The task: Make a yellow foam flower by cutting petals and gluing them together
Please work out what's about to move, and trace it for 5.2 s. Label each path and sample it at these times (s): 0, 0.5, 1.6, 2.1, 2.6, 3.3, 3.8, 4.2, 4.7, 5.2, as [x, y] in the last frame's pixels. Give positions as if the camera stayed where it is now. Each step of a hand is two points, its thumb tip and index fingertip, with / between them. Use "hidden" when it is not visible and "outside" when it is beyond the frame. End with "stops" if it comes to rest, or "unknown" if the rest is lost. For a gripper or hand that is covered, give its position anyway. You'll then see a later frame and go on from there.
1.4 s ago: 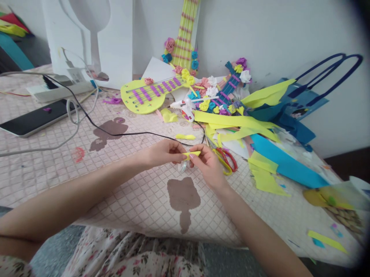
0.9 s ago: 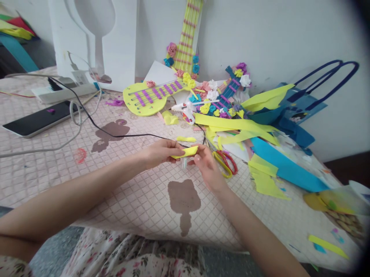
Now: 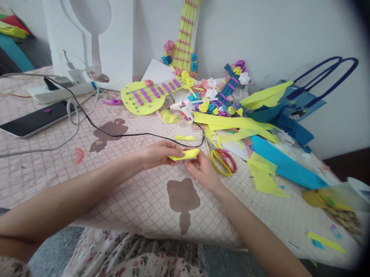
right hand: [184, 162]/[185, 151] [191, 162]/[185, 157] [193, 160]/[189, 160] [192, 160]/[189, 160] [188, 162]/[191, 145] [183, 166]/[187, 148] [184, 167]/[186, 149] [185, 167]/[187, 150] [192, 161]/[186, 158] [189, 161]/[186, 161]

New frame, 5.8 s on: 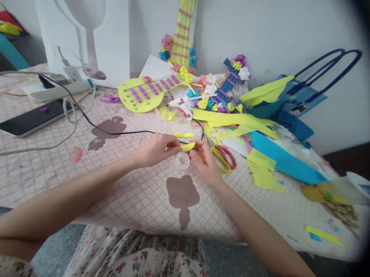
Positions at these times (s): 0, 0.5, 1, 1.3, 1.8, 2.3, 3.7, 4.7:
folded yellow crepe paper piece: [183, 148] [182, 143] [180, 141] [181, 141] [179, 136] [177, 133] [170, 132] [174, 136]
small clear tape roll: [182, 161] [182, 158] [184, 152] [183, 153] [180, 149] [179, 147] [169, 145] [170, 148]
scissors with red and yellow handles: [220, 155] [220, 155] [220, 155] [220, 155] [220, 155] [218, 153] [208, 155] [202, 157]
left hand: [180, 149]/[179, 152] [179, 146]/[178, 150] [179, 142]/[176, 147] [181, 146]/[176, 149] [175, 139]/[175, 140] [174, 137]/[174, 137] [169, 136]/[166, 137] [170, 137]/[173, 137]
right hand: [190, 153]/[190, 144] [180, 164]/[184, 156] [184, 159]/[185, 161] [183, 159]/[185, 162] [184, 162]/[180, 154] [216, 154]/[222, 153] [207, 160]/[208, 151] [199, 161]/[201, 153]

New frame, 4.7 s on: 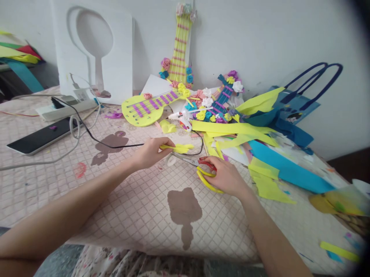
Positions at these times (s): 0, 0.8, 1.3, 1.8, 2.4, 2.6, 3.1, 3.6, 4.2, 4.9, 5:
small clear tape roll: [171, 161] [170, 163] [170, 163] [171, 163] [171, 164] [171, 164] [171, 163] [171, 162] [180, 169] [172, 161] [172, 160]
scissors with red and yellow handles: [202, 168] [203, 169] [204, 169] [203, 169] [203, 170] [203, 169] [205, 170] [213, 158] stops
left hand: [171, 150]/[173, 150] [172, 151]/[174, 152] [172, 151]/[175, 152] [172, 152]/[175, 152] [173, 157]/[175, 152] [172, 157]/[174, 153] [173, 153]/[172, 152] [176, 151]/[174, 151] [181, 153]/[178, 154] [177, 147]/[175, 146] [177, 146]/[174, 146]
right hand: [200, 173]/[202, 164] [202, 174]/[202, 164] [203, 174]/[202, 165] [203, 174]/[202, 165] [203, 174]/[202, 165] [203, 174]/[202, 165] [204, 173]/[204, 164] [214, 158]/[217, 153] [175, 180]/[182, 182] [214, 162]/[220, 159] [215, 163]/[221, 160]

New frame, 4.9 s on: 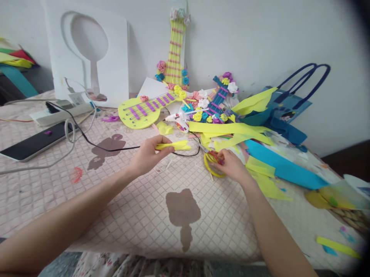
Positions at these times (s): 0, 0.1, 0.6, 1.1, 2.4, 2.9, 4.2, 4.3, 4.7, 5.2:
folded yellow crepe paper piece: [172, 145] [171, 144] [169, 141] [169, 141] [170, 143] [173, 145] [177, 151] [177, 151] [179, 156] [179, 157]
small clear tape roll: [169, 163] [169, 162] [169, 159] [167, 160] [170, 157] [174, 160] [179, 172] [179, 172] [180, 172] [183, 169]
scissors with red and yellow handles: [212, 159] [212, 159] [216, 156] [208, 166] [216, 156] [219, 158] stops
left hand: [174, 149]/[171, 148] [173, 148]/[171, 148] [170, 144]/[169, 145] [170, 144]/[170, 146] [172, 145]/[170, 147] [175, 147]/[173, 150] [178, 153]/[177, 157] [178, 153]/[177, 158] [181, 159]/[179, 161] [181, 159]/[180, 161]
right hand: [211, 162]/[218, 159] [212, 163]/[219, 160] [212, 165]/[215, 154] [203, 172]/[207, 161] [216, 158]/[220, 154] [195, 163]/[194, 159] [178, 172]/[181, 169] [179, 171]/[181, 170] [181, 171]/[181, 170] [181, 172]/[181, 165]

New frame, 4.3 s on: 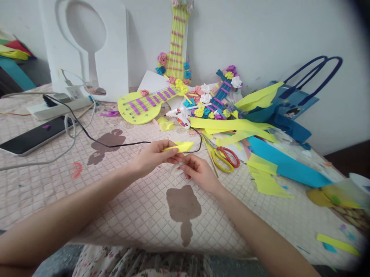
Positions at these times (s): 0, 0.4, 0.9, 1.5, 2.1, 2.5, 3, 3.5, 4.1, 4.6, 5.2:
folded yellow crepe paper piece: [179, 147] [180, 152] [181, 153] [182, 154] [182, 154] [181, 153] [182, 155] [182, 155] [181, 150] [183, 154] [188, 164]
small clear tape roll: [180, 168] [181, 168] [184, 166] [184, 166] [183, 165] [183, 164] [183, 165] [188, 164] [208, 147] [242, 147] hidden
left hand: [179, 149]/[178, 154] [183, 155]/[180, 157] [182, 156]/[181, 157] [183, 157]/[182, 159] [184, 156]/[183, 159] [182, 154]/[181, 157] [179, 157]/[179, 158] [182, 157]/[179, 160] [181, 154]/[180, 156] [181, 158]/[179, 160] [187, 165]/[185, 169]
right hand: [180, 168]/[182, 167] [182, 168]/[182, 167] [182, 168]/[182, 162] [179, 169]/[185, 157] [184, 164]/[183, 157] [186, 164]/[189, 166] [184, 167]/[186, 169] [191, 161]/[194, 162] [214, 150]/[214, 150] [239, 147]/[241, 146] [192, 164]/[188, 164]

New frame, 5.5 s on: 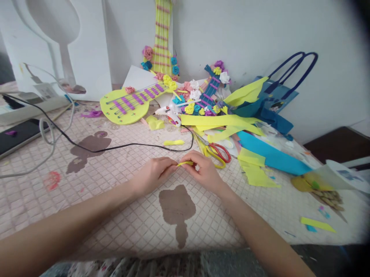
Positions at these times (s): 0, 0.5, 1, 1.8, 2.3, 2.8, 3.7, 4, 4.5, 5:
folded yellow crepe paper piece: [182, 164] [179, 165] [178, 168] [174, 166] [173, 164] [173, 162] [176, 166] [175, 166] [174, 163] [173, 163]
scissors with red and yellow handles: [214, 152] [214, 152] [214, 152] [214, 152] [213, 152] [223, 150] stops
left hand: [178, 168]/[180, 171] [176, 169]/[176, 173] [179, 165]/[176, 174] [176, 162]/[171, 168] [176, 162]/[171, 167] [174, 160]/[171, 163] [178, 166]/[175, 168] [177, 165]/[177, 167] [174, 162]/[175, 164] [174, 160]/[175, 162]
right hand: [184, 165]/[180, 165] [181, 166]/[180, 166] [180, 163]/[181, 165] [180, 164]/[179, 154] [213, 155]/[217, 150] [226, 153]/[231, 148] [186, 158]/[189, 153] [185, 160]/[184, 158] [175, 174]/[177, 159] [174, 176]/[175, 158]

